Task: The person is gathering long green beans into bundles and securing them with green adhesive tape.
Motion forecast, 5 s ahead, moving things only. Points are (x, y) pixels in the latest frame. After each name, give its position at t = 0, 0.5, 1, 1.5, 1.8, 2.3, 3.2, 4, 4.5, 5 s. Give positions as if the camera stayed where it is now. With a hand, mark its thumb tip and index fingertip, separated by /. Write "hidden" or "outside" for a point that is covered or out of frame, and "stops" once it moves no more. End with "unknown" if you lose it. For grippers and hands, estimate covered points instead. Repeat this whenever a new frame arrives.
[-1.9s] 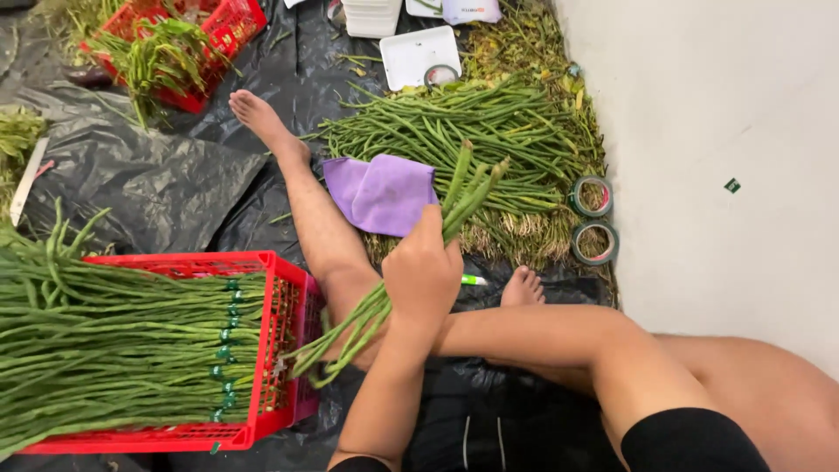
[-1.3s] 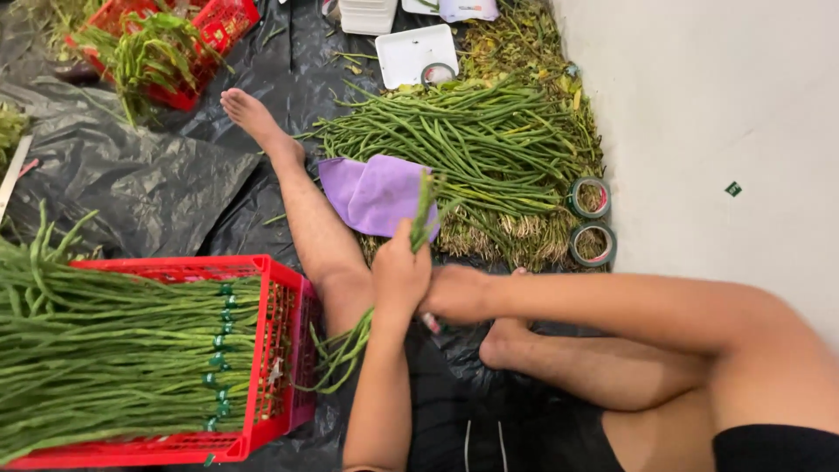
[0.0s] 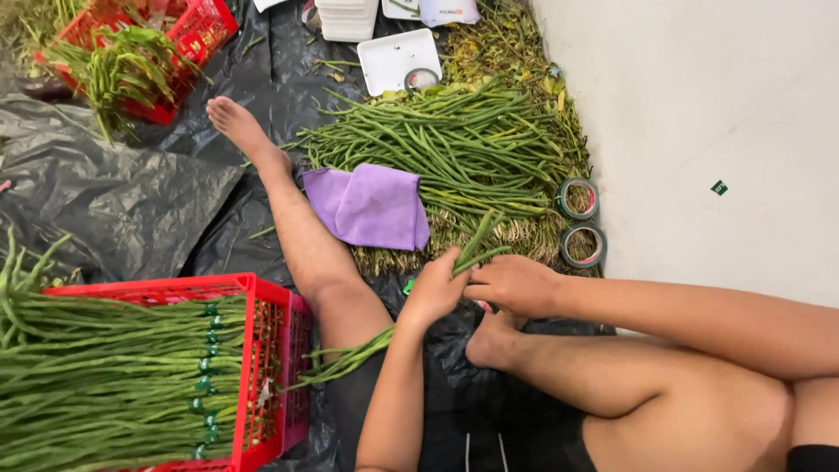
bundle of long green beans: (406, 321) (403, 312) (395, 315) (393, 316) (396, 313) (387, 317) (394, 320) (404, 309) stops
green printed tape roll: (486, 305) (488, 312) (466, 278) (456, 279) (453, 278) (450, 276) (461, 280) (470, 270) (462, 272) (459, 289)
left hand: (470, 273)/(467, 273) (467, 270)/(464, 270) (455, 262)/(453, 271) (443, 267)/(447, 270) (437, 268)/(438, 245) (430, 256)/(422, 237) (443, 270)/(441, 249) (461, 271)/(452, 280) (442, 261)/(448, 277) (447, 263)/(449, 264)
right hand: (481, 290)/(473, 294) (474, 293)/(469, 293) (463, 257)/(456, 258) (457, 257)/(453, 256) (458, 253)/(449, 258) (462, 258)/(454, 257) (470, 257)/(427, 257) (489, 246)/(455, 235) (474, 246)/(433, 231) (457, 273)/(444, 269)

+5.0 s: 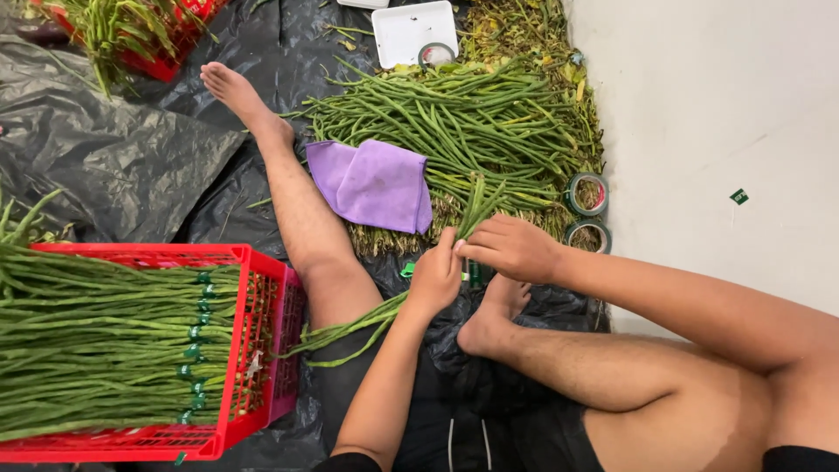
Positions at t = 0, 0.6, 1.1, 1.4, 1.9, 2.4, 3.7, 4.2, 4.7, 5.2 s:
bundle of long green beans: (412, 291) (393, 300) (401, 294) (408, 288) (409, 289) (401, 288) (399, 291) (398, 291) (402, 292) (405, 284)
green printed tape roll: (472, 271) (453, 261) (468, 255) (478, 260) (480, 274) (488, 283) (484, 282) (484, 282) (488, 274) (485, 266)
left hand: (459, 244)/(461, 245) (430, 230)/(448, 230) (447, 239)/(465, 231) (457, 245)/(468, 225) (460, 252)/(470, 234) (458, 268)/(472, 253) (462, 267)/(469, 249) (461, 267)/(469, 252) (467, 259)/(473, 245) (469, 249)/(461, 241)
right hand: (471, 254)/(457, 249) (475, 247)/(459, 244) (474, 242)/(455, 235) (481, 237)/(461, 229) (472, 259)/(460, 257) (471, 261)/(463, 269) (465, 246)/(451, 236) (467, 250)/(463, 245) (462, 245)/(469, 234) (468, 242)/(475, 234)

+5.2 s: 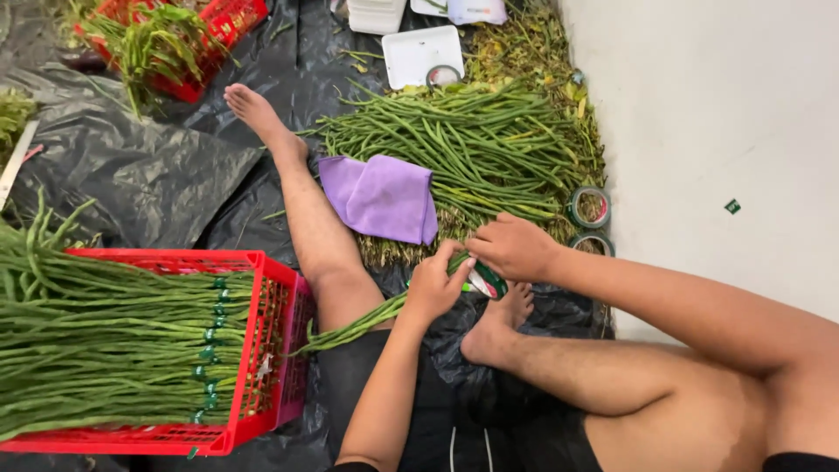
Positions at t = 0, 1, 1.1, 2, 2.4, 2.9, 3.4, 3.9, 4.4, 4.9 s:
green printed tape roll: (486, 279) (474, 277) (475, 276) (479, 276) (482, 277) (483, 277) (479, 284) (491, 291) (449, 256) (445, 244)
left hand: (471, 263)/(464, 255) (457, 256)/(462, 252) (456, 256)/(461, 253) (463, 256)/(468, 252) (475, 266)/(473, 257) (472, 260)/(471, 253) (472, 261)/(473, 255) (489, 282)/(488, 276) (471, 278)/(470, 271) (466, 273)/(469, 266)
right hand: (471, 255)/(477, 248) (473, 262)/(472, 247) (473, 263)/(470, 245) (477, 260)/(463, 251) (480, 265)/(479, 254) (483, 259)/(475, 238) (481, 262)/(465, 243) (475, 273)/(470, 267) (458, 263)/(446, 238) (454, 257)/(444, 238)

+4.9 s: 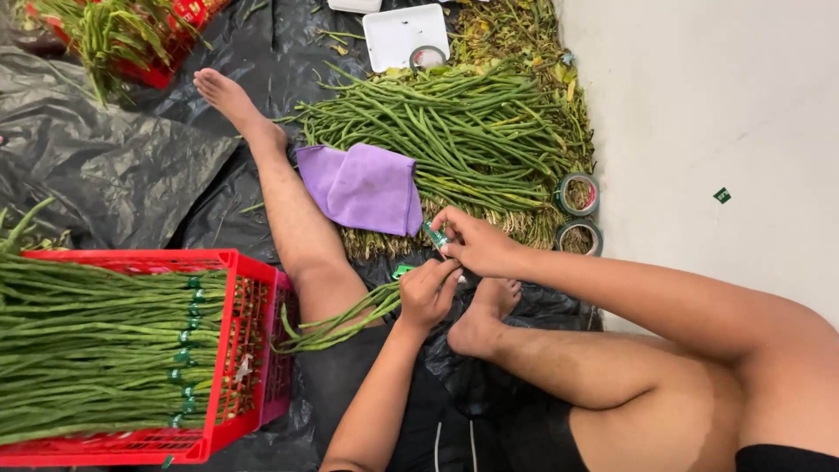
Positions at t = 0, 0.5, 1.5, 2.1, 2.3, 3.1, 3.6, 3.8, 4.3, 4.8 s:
green printed tape roll: (437, 239) (441, 232) (431, 227) (434, 222) (437, 225) (433, 218) (428, 225) stops
left hand: (459, 270)/(462, 263) (457, 263)/(452, 250) (465, 263)/(467, 264) (465, 259)/(466, 261) (470, 260)/(465, 259) (467, 264)/(458, 258) (462, 258)/(456, 254) (459, 255)/(453, 255) (458, 256)/(449, 258) (434, 245)/(427, 248)
right hand: (446, 252)/(436, 232) (447, 240)/(439, 224) (444, 242)/(431, 220) (448, 236)/(434, 215) (450, 232)/(438, 208) (441, 219)/(425, 185) (443, 230)/(422, 197) (443, 226)/(424, 192) (443, 226)/(425, 193) (444, 230)/(428, 205)

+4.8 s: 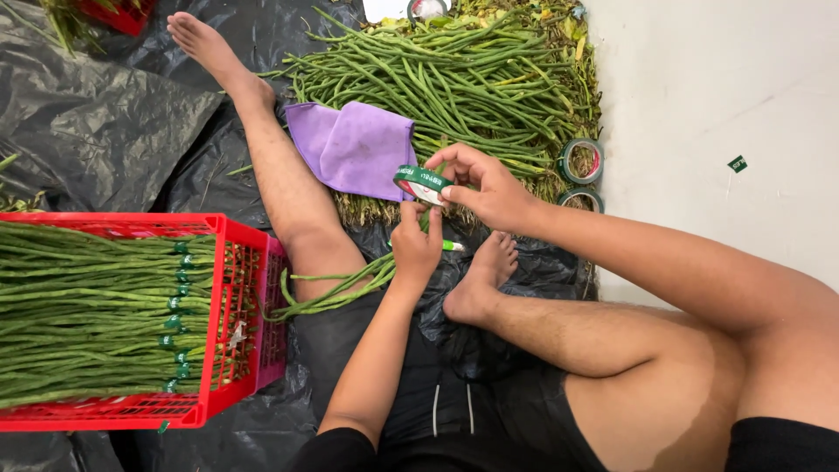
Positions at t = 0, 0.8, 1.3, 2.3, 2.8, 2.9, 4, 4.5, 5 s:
bundle of long green beans: (389, 265) (387, 266) (387, 268) (376, 259) (374, 257) (376, 259) (381, 262) (381, 252) (381, 255)
green printed tape roll: (423, 185) (420, 186) (420, 198) (430, 213) (427, 215) (430, 215) (438, 220) stops
bright green utility knife: (440, 244) (440, 244) (440, 244) (440, 244) (407, 232) (412, 241) (406, 241) hidden hidden
left hand: (434, 208)/(427, 211) (404, 204)/(401, 184) (382, 201)/(387, 179) (405, 204)/(388, 196) (403, 210)/(391, 203) (405, 207)/(394, 202) (416, 216)/(407, 205) stops
right hand: (446, 192)/(430, 164) (450, 192)/(429, 172) (455, 211)/(439, 203) (473, 268)/(458, 250) (438, 281)/(420, 261) (443, 277)/(430, 258) (432, 223)/(419, 218) (430, 233)/(417, 228) (431, 221)/(415, 224)

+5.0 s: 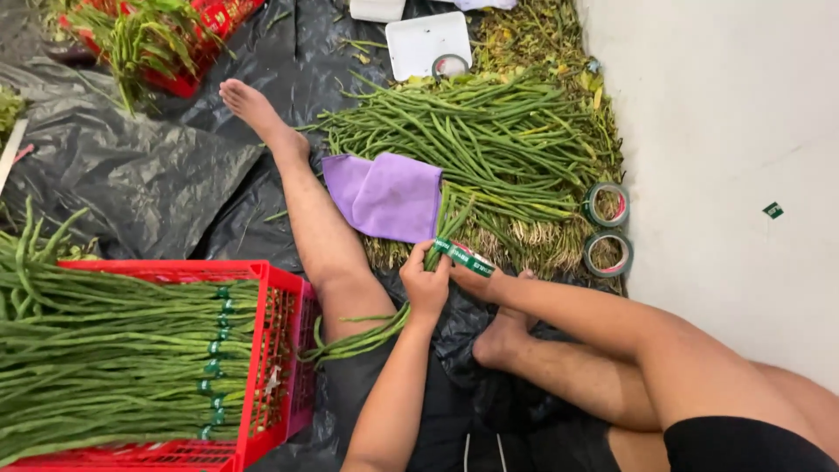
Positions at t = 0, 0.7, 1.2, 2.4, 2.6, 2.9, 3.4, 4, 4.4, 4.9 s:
green printed tape roll: (472, 258) (472, 258) (472, 258) (457, 249) (463, 253) (473, 267) (483, 282) stops
bright green utility knife: hidden hidden hidden (551, 211) (538, 210) (499, 219) (496, 243) (484, 254) stops
left hand: (446, 255)/(439, 246) (445, 253)/(440, 245) (447, 253)/(440, 246) (434, 244)/(426, 242) (441, 246)/(431, 242) (454, 254)/(445, 246) (462, 266)/(458, 256) stops
right hand: (457, 259)/(442, 263) (463, 265)/(445, 261) (459, 271)/(443, 264) (566, 189)/(546, 190) (537, 189)/(528, 198) (528, 220)/(513, 199) (527, 229)/(512, 228) (513, 240)/(505, 243) (523, 237)/(499, 241) (513, 241)/(502, 238)

